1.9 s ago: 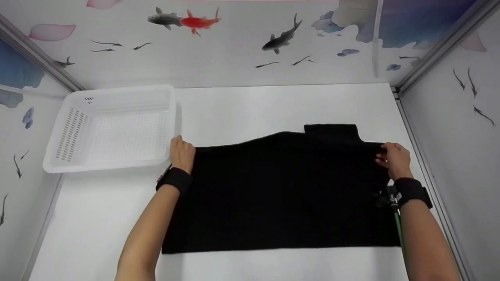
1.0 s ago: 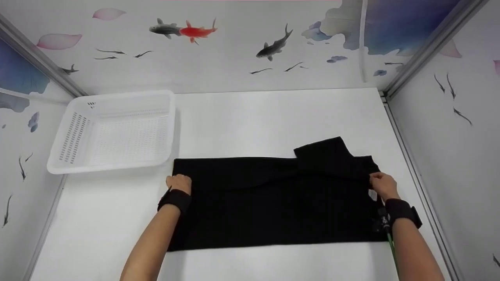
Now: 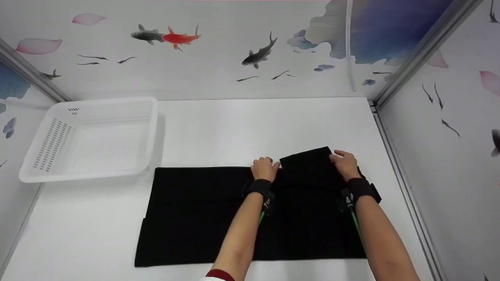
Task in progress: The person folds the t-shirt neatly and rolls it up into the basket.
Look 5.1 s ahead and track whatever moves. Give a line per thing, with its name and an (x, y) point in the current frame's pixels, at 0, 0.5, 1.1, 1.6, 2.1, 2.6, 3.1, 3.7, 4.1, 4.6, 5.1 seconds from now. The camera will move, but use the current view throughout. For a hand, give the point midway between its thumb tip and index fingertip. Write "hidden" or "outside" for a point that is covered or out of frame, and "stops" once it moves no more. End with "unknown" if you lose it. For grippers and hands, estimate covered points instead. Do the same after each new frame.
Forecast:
black t-shirt: (254, 213) (248, 212) (255, 213) (256, 213) (257, 214) (259, 215) (256, 199) (254, 188) (250, 187) (252, 181) (259, 189)
left hand: (279, 163) (285, 167) (295, 170) (296, 211) (287, 220) (214, 206) (206, 204) (213, 206) (210, 204) (220, 217) (225, 211)
right hand: (335, 153) (328, 157) (342, 168) (347, 227) (344, 245) (302, 227) (292, 201) (292, 177) (281, 178) (279, 169) (268, 190)

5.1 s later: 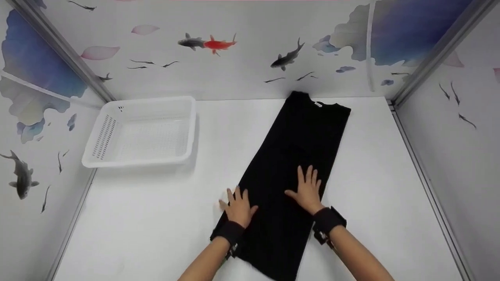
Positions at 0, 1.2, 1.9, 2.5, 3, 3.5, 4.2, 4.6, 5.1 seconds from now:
black t-shirt: (287, 178) (298, 178) (292, 176) (288, 177) (287, 181) (286, 183) (287, 183) (287, 184) (287, 179)
left hand: (257, 197) (279, 186) (277, 176) (280, 196) (275, 214) (263, 273) (256, 274) (258, 272) (258, 255)
right hand: (296, 179) (312, 207) (310, 197) (309, 202) (314, 217) (330, 270) (340, 276) (341, 274) (342, 253)

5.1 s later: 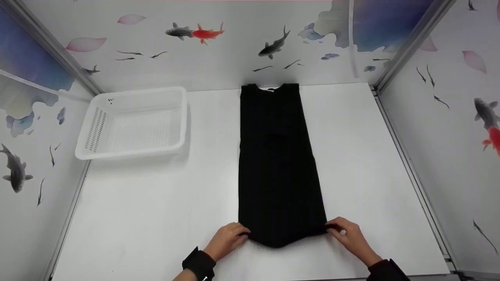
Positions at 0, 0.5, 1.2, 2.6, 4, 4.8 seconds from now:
black t-shirt: (277, 162) (278, 154) (277, 151) (277, 151) (277, 162) (277, 161)
left hand: (253, 234) (251, 203) (249, 189) (251, 216) (248, 191) (248, 190)
right hand: (330, 227) (326, 200) (322, 186) (322, 212) (322, 187) (315, 184)

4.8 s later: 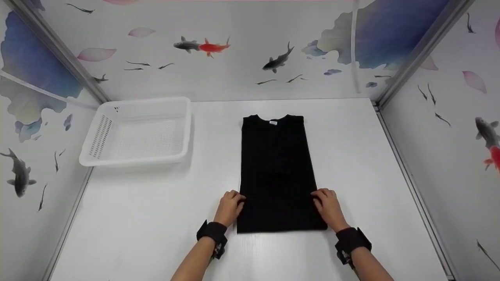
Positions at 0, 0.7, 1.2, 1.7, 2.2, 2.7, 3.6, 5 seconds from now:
black t-shirt: (278, 173) (278, 174) (278, 175) (277, 165) stops
left hand: (248, 201) (252, 229) (252, 227) (252, 195) (249, 178) (251, 184) (249, 202) (246, 168)
right hand: (316, 198) (318, 226) (320, 225) (321, 195) (314, 177) (313, 182) (315, 198) (309, 167)

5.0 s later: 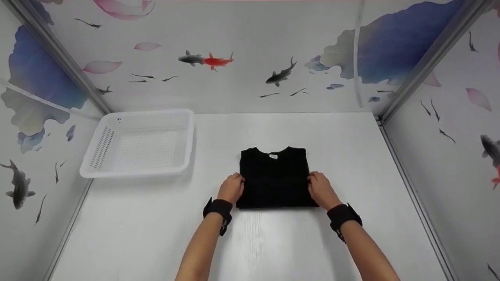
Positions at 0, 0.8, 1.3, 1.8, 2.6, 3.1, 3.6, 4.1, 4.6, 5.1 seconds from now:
black t-shirt: (276, 180) (275, 178) (275, 179) (275, 180) (275, 199) (275, 189) (275, 183) stops
left hand: (248, 182) (252, 188) (250, 202) (250, 201) (249, 214) (247, 179) (249, 176) (249, 173) (249, 183) (250, 179)
right hand: (312, 182) (308, 185) (311, 201) (312, 201) (315, 210) (311, 181) (307, 176) (308, 173) (310, 183) (310, 182)

